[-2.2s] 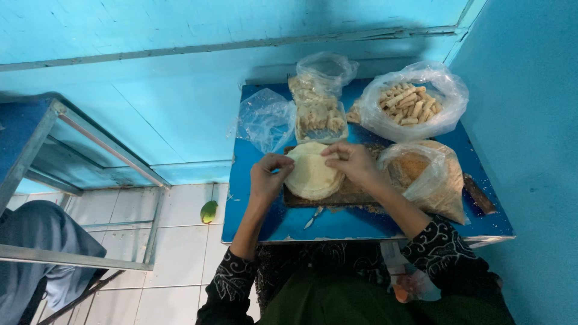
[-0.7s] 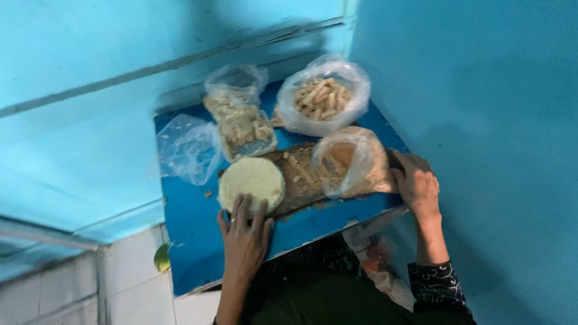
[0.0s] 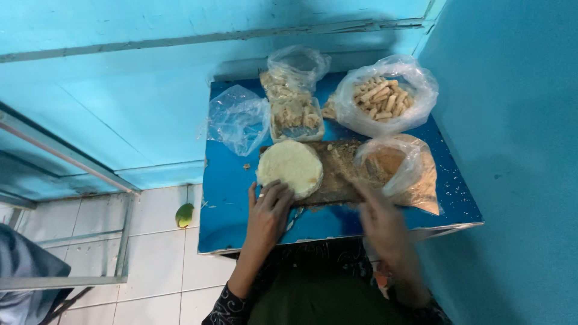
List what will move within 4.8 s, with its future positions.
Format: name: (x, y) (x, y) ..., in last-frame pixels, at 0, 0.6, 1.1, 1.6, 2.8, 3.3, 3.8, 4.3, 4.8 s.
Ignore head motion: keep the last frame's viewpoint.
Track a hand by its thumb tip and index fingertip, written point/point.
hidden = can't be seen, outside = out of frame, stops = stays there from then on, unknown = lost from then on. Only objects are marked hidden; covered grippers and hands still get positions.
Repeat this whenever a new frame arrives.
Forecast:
large kitchen knife with dark handle: (352, 176) (309, 178) (304, 178) (302, 180) (303, 179) (302, 181) (304, 179) (306, 182) (300, 176)
left hand: (290, 201)/(291, 192) (293, 198)/(294, 192) (292, 202)/(293, 193) (268, 177)/(276, 148) (270, 182)/(294, 151) (271, 183)/(296, 152) (272, 180)/(294, 149) (272, 180)/(294, 149) (266, 176)/(290, 145)
right hand: (362, 203)/(358, 178) (324, 208)/(321, 184) (321, 212)/(317, 186) (320, 213)/(315, 188) (319, 207)/(317, 183) (312, 206)/(309, 184) (317, 204)/(312, 180) (321, 209)/(315, 184) (311, 201)/(307, 179)

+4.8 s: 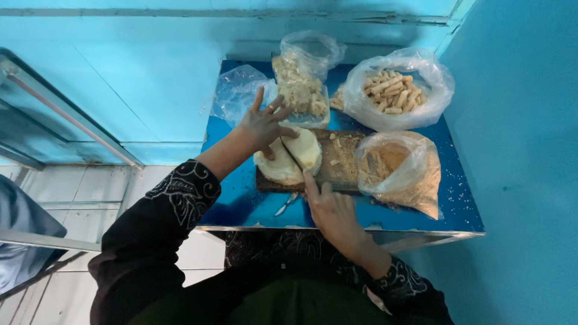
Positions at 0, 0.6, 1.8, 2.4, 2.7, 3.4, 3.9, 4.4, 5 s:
large kitchen knife with dark handle: (301, 168) (305, 170) (307, 182) (302, 174) (312, 187) (310, 179) (326, 200) (329, 201) (342, 192)
left hand: (267, 164)/(295, 136) (268, 156)/(294, 131) (275, 165)/(300, 145) (281, 158)/(300, 148) (277, 162)/(297, 147) (283, 156)/(303, 143) (282, 155)/(304, 135) (283, 172)/(285, 163) (285, 178)/(287, 168)
right hand: (309, 194)/(308, 171) (324, 200)/(315, 175) (334, 218)/(316, 188) (325, 214)/(311, 182) (334, 223)/(319, 193) (334, 215)/(319, 186) (341, 235)/(334, 206) (345, 231)/(339, 207) (363, 223)/(358, 196)

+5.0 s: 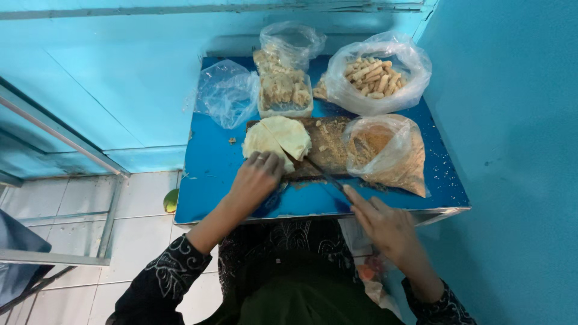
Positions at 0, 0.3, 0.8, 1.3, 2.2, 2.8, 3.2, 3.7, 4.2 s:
large kitchen knife with dark handle: (332, 181) (342, 201) (296, 149) (285, 154) (286, 153) (299, 152) (450, 170) (427, 167) (428, 171)
left hand: (274, 172)/(276, 162) (269, 175)/(272, 162) (269, 162)/(263, 148) (272, 163)/(265, 153) (259, 155)/(275, 140) (260, 151)/(278, 126) (259, 168)/(257, 151) (258, 168)/(267, 152) (253, 159)/(259, 147)
right hand: (355, 210)/(347, 183) (374, 230)/(362, 203) (313, 180)/(311, 155) (310, 184)/(297, 158) (310, 183)/(295, 157) (317, 177)/(311, 148) (448, 198)/(462, 190) (429, 170)/(444, 155) (428, 157)/(448, 135)

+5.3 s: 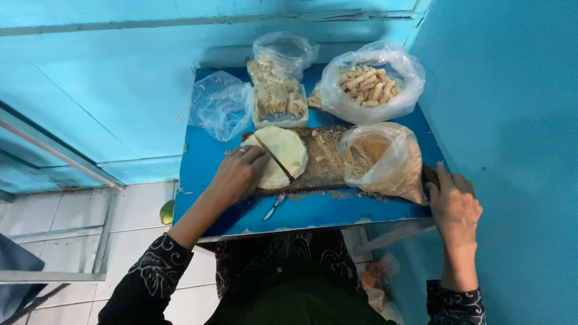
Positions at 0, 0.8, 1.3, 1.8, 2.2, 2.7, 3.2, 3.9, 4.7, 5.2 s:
large kitchen knife with dark handle: (428, 173) (300, 164) (287, 167) (281, 165) (281, 163) (292, 171) (441, 178) (423, 176) (429, 177) (429, 177)
half-round stack of pastry wrappers: (285, 149) (285, 149) (285, 149) (285, 149) (285, 149) (285, 149) (285, 149) (285, 149) (285, 141) (297, 119)
left hand: (259, 170)/(266, 157) (261, 177)/(265, 161) (265, 177)/(269, 162) (266, 176)/(268, 162) (266, 175)/(268, 160) (267, 169)/(268, 159) (259, 168)/(255, 162) (267, 191)/(265, 172) (279, 188)/(275, 169) (284, 186)/(278, 169)
right hand: (431, 186)/(440, 165) (323, 196)/(322, 172) (307, 200)/(305, 174) (308, 200)/(291, 173) (310, 198)/(293, 172) (326, 213)/(308, 187) (452, 212)/(454, 201) (432, 170)/(437, 159) (299, 169)/(283, 151) (310, 105)/(297, 93)

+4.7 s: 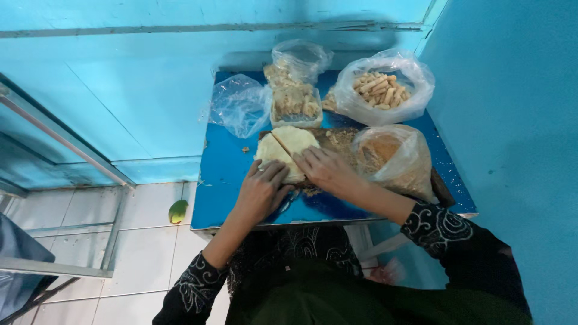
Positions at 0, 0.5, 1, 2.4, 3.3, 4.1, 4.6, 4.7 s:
stack of pale pastry wrappers: (278, 159) (279, 160) (287, 168) (287, 168) (276, 162) (275, 161) (275, 153) (275, 150)
half-round stack of pastry wrappers: (298, 142) (310, 121) (285, 128) (275, 137) (279, 157) hidden hidden hidden
left hand: (290, 188)/(286, 169) (294, 186)/(290, 169) (266, 131)/(284, 138) (251, 131)/(252, 121) (273, 141)/(276, 129) (272, 151)/(275, 129) (265, 148)/(278, 131) (265, 147)/(274, 130)
right hand: (309, 170)/(295, 152) (322, 109)/(310, 97) (294, 134)/(283, 117) (298, 140)/(294, 126) (294, 168)/(301, 166) (281, 173)/(297, 160) (281, 154)/(289, 141) (283, 150)/(288, 136)

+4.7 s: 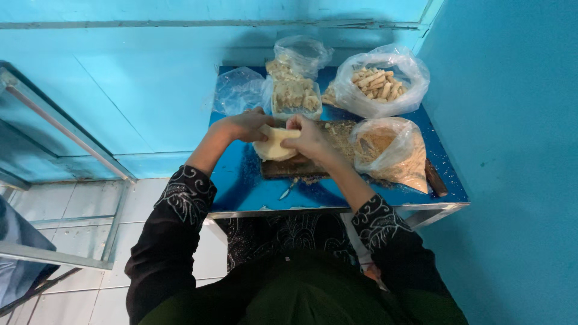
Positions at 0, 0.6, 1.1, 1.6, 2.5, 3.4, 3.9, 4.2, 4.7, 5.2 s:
large kitchen knife with dark handle: (431, 172) (431, 172) (431, 172) (431, 172) (456, 131) (318, 161) (316, 165) (315, 168) (316, 154) (312, 162)
stack of pale pastry wrappers: (275, 144) (293, 132) (293, 150) (293, 148) (295, 152) (296, 155) (297, 156) (296, 156) (293, 156) (292, 159)
left hand: (265, 142)/(275, 126) (276, 143)/(274, 127) (281, 153)/(275, 148) (282, 177)/(282, 159) (287, 185)/(282, 162) (292, 187)/(278, 169) (296, 197)/(280, 174) (296, 198)/(280, 176) (268, 153)/(270, 132) (279, 165)/(300, 146)
right hand: (283, 144)/(288, 130) (304, 117)/(303, 99) (303, 135)/(305, 124) (445, 161)/(446, 154) (459, 170)/(462, 156) (337, 193)/(342, 170) (338, 196)/(330, 173) (334, 195)/(329, 174) (334, 188)/(330, 164) (333, 198)/(328, 175)

